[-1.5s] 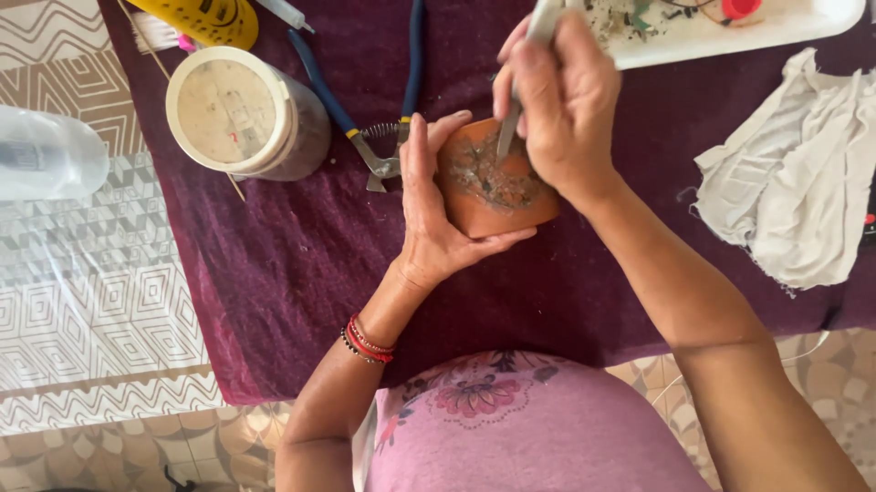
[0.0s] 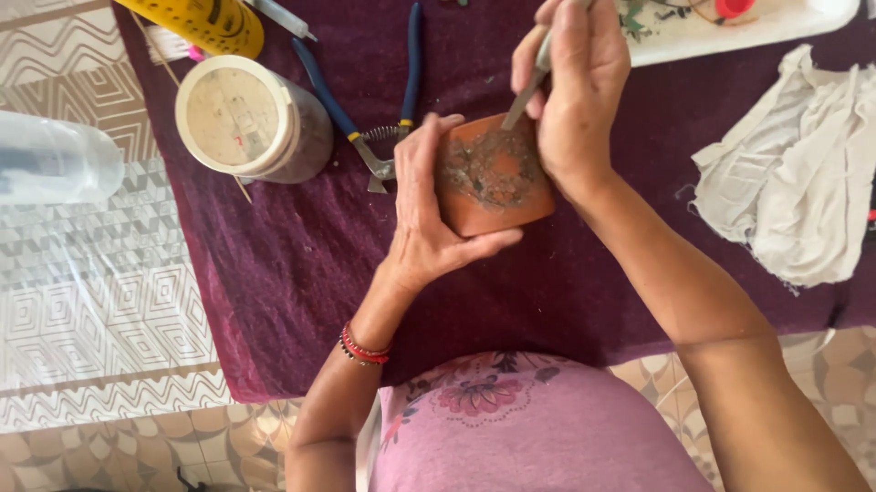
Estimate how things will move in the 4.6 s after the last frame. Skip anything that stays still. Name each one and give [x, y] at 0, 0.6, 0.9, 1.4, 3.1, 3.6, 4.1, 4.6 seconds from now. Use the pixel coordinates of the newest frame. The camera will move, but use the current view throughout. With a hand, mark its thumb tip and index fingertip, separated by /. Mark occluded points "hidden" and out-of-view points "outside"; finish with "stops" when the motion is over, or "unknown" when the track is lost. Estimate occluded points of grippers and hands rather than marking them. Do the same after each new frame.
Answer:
terracotta pot with gray residue: [493, 175] [495, 179] [495, 179] [495, 179] [495, 179] [477, 186] stops
metal knife with pale handle: [538, 71] [533, 70] [530, 71] [518, 82] [535, 74] [526, 82] [525, 88] [519, 95]
left hand: [517, 236]/[430, 121] [491, 137]/[475, 143] [496, 131]/[472, 149] [483, 115]/[476, 132] outside/[506, 11] [489, 177]/[461, 144] [476, 146]/[450, 160] [466, 113]/[415, 164]
right hand: [566, 8]/[537, 29] [559, 0]/[529, 30] [551, 3]/[523, 34] [533, 13]/[514, 49] [541, 8]/[518, 28] [527, 10]/[513, 48] [525, 14]/[510, 50] [519, 22]/[506, 63]

